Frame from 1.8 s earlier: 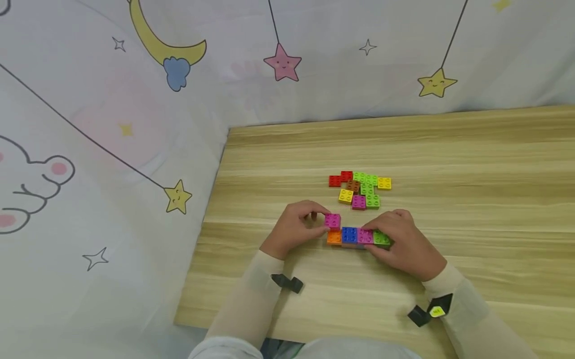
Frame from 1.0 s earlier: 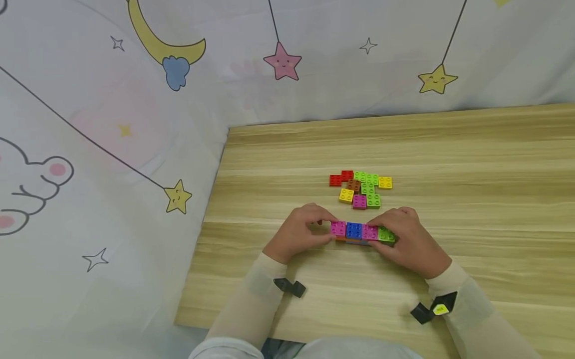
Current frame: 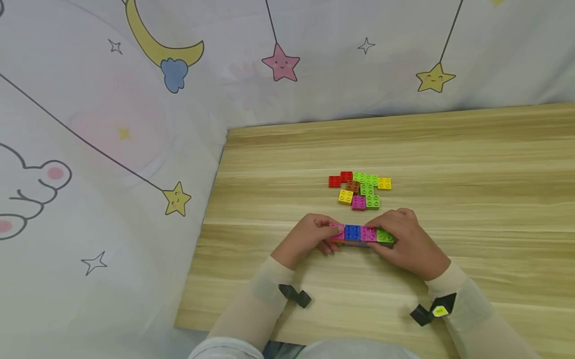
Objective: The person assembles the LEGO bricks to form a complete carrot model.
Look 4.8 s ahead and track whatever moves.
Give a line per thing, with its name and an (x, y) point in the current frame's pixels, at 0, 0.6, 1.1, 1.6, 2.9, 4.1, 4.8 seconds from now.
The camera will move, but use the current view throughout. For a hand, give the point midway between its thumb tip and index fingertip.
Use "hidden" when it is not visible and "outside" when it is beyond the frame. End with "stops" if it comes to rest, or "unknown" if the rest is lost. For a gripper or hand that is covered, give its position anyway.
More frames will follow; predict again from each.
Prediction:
lime green LEGO brick: (373, 201) (373, 201) (373, 201) (373, 201) (383, 199) (368, 227) (372, 226)
right hand: (360, 237) (359, 237) (358, 236) (384, 204) (376, 203) (362, 232) (367, 231)

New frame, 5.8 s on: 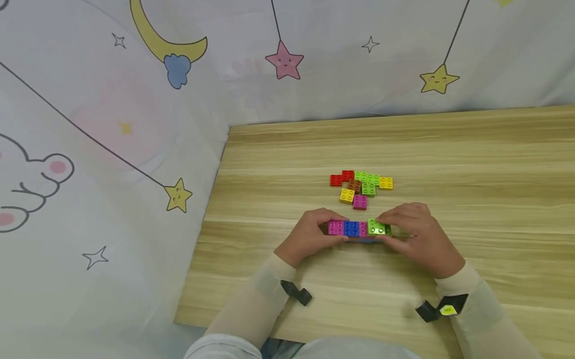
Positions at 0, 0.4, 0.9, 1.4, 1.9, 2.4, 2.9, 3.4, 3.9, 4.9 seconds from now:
yellow LEGO brick: (347, 195) (347, 195) (347, 195) (347, 195) (347, 195) (347, 197) (346, 197) (351, 221) (358, 228) (359, 229)
left hand: (343, 230) (343, 230) (343, 230) (336, 217) (336, 196) (341, 197) (340, 197) (345, 222) (351, 230) (352, 236)

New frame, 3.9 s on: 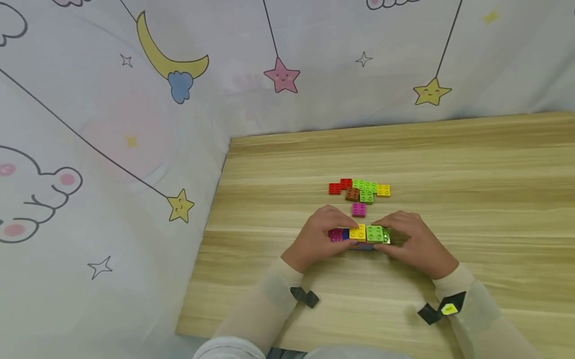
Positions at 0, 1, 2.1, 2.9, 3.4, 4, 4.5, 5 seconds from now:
magenta LEGO brick: (358, 209) (358, 209) (358, 209) (358, 209) (359, 210) (350, 206) (341, 224) (343, 232)
left hand: (351, 235) (352, 241) (343, 220) (349, 206) (354, 212) (345, 207) (336, 223) (339, 234)

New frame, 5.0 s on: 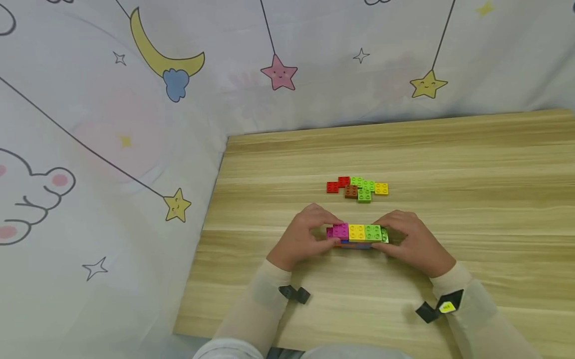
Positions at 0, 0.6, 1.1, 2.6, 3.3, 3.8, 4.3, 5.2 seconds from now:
lime green LEGO brick: (364, 195) (364, 195) (364, 195) (364, 195) (364, 196) (363, 197) (365, 196) (366, 223)
right hand: (365, 238) (365, 239) (366, 239) (377, 214) (359, 197) (357, 199) (359, 197) (360, 227)

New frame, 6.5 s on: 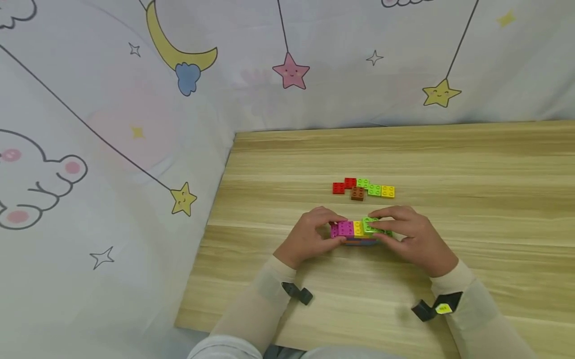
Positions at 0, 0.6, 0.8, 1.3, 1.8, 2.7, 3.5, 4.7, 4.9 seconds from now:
brown LEGO brick: (357, 193) (357, 193) (357, 193) (357, 193) (357, 193) (359, 194) (357, 191) (355, 227) (355, 227)
left hand: (342, 231) (342, 231) (342, 231) (342, 230) (328, 204) (352, 191) (350, 191) (348, 229) (347, 230)

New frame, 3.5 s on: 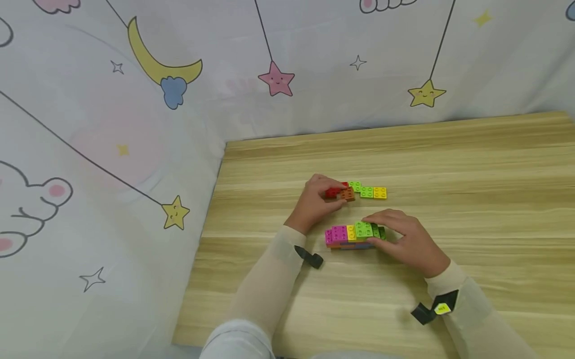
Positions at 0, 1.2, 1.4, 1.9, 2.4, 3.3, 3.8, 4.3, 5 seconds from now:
brown LEGO brick: (347, 194) (346, 231) stops
left hand: (341, 194) (339, 233) (339, 234) (340, 235) (341, 235) (343, 233) (339, 230) stops

